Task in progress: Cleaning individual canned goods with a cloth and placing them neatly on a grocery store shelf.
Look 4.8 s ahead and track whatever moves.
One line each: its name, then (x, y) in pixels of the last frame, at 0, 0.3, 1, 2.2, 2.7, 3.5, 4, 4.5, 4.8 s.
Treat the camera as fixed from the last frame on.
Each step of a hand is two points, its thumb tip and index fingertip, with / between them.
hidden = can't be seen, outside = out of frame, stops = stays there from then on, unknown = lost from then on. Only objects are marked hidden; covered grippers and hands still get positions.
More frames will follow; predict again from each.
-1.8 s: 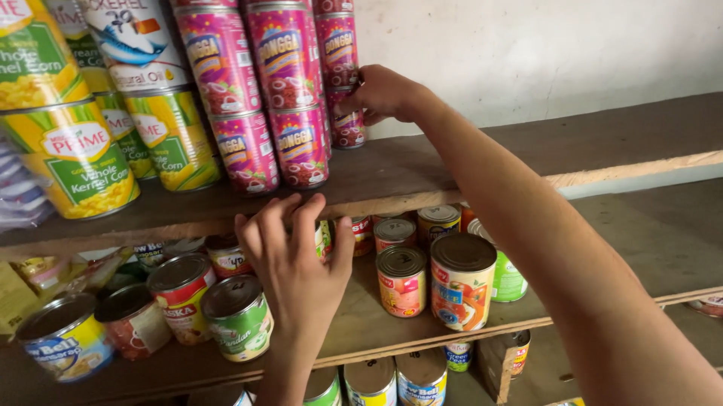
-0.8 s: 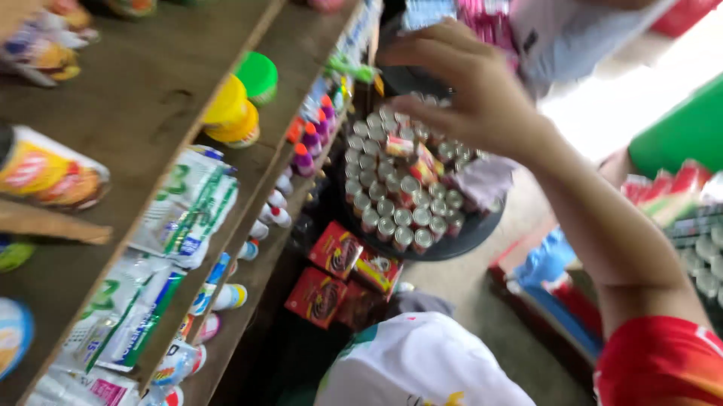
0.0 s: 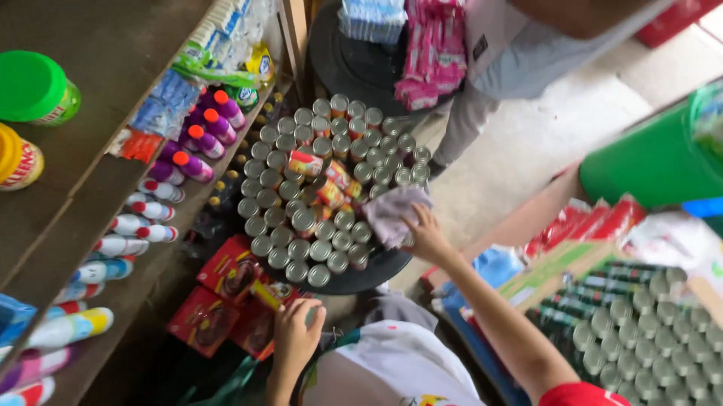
light purple cloth: (394, 214) (398, 208) (402, 198) (483, 219) (399, 228) (372, 193) (380, 180) (395, 196) (386, 217)
pink Bongga can: (319, 276) (319, 276) (372, 250) (401, 233) (392, 230) (373, 226) (372, 212) (378, 219) (381, 223)
left hand: (322, 310)/(318, 304) (369, 275)/(358, 270) (389, 252)/(365, 257) (414, 232)/(398, 234) (379, 229)/(384, 216) (351, 213)/(364, 199) (342, 205)/(356, 192) (350, 208)/(371, 192) (357, 213)/(364, 205)
right hand: (401, 251)/(399, 214) (402, 243)/(390, 209) (412, 211)/(396, 198) (493, 210)/(481, 205) (420, 249)/(402, 229) (380, 220)/(369, 177) (386, 200)/(373, 199) (398, 225)/(379, 188) (399, 246)/(381, 212)

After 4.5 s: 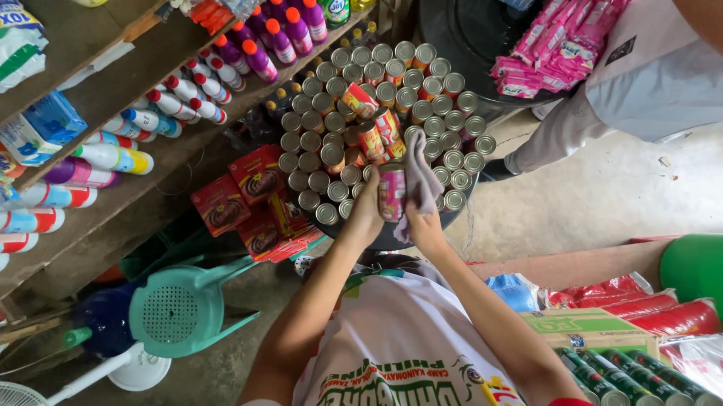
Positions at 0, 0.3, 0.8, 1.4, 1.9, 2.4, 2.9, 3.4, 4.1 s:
light purple cloth: (420, 180) (401, 196) (413, 197) (408, 210) (409, 211) (403, 217) (398, 211) (395, 221) (413, 197)
pink Bongga can: (391, 193) (390, 198) (390, 208) hidden hidden hidden hidden (372, 206) (388, 206)
left hand: (371, 168)/(400, 164) (376, 177)/(387, 173) (404, 214)/(402, 180) (385, 194)/(405, 186) (386, 203)/(396, 190) (382, 196)/(400, 188) (377, 204)/(390, 194) (380, 212)/(376, 192) (396, 224)/(391, 189)
right hand: (407, 209)/(409, 163) (397, 229)/(397, 188) (403, 226)/(418, 180) (408, 245)/(408, 199) (405, 244)/(407, 201) (397, 240)/(402, 204) (397, 244)/(401, 200) (389, 249)/(395, 204) (406, 219)/(406, 185)

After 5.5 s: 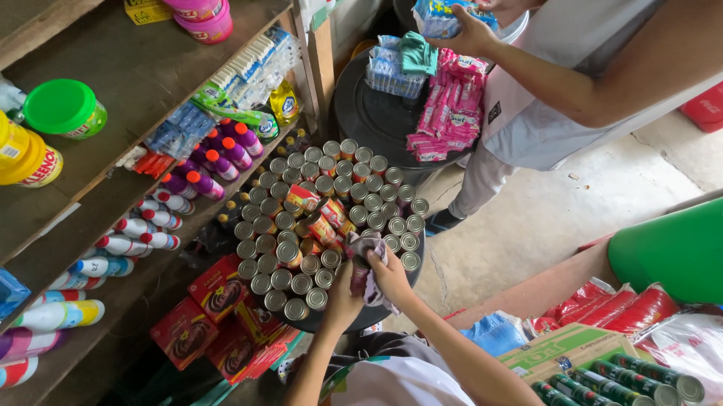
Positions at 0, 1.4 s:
light purple cloth: (374, 265) (386, 275)

